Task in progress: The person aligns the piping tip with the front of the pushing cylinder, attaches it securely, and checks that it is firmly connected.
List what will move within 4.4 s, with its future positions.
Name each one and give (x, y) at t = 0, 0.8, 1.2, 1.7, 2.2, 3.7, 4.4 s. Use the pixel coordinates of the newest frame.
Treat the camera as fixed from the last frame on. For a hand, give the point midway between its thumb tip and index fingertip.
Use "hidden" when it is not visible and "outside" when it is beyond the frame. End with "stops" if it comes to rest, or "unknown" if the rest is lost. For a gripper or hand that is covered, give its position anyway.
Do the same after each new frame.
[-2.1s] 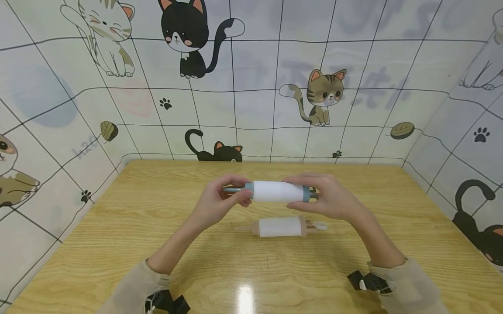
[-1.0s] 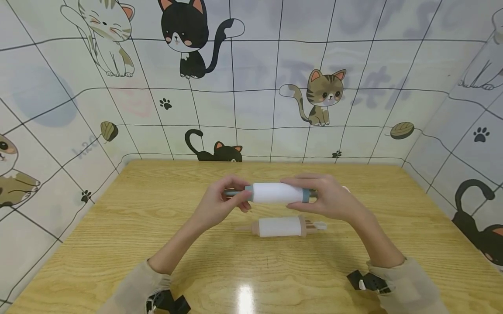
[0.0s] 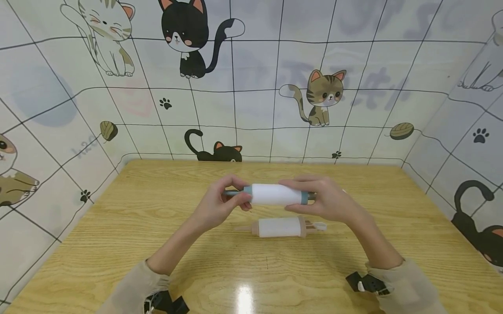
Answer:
right hand: (287, 197) (287, 198) (289, 196) (298, 191) (299, 190) (298, 198) (299, 197)

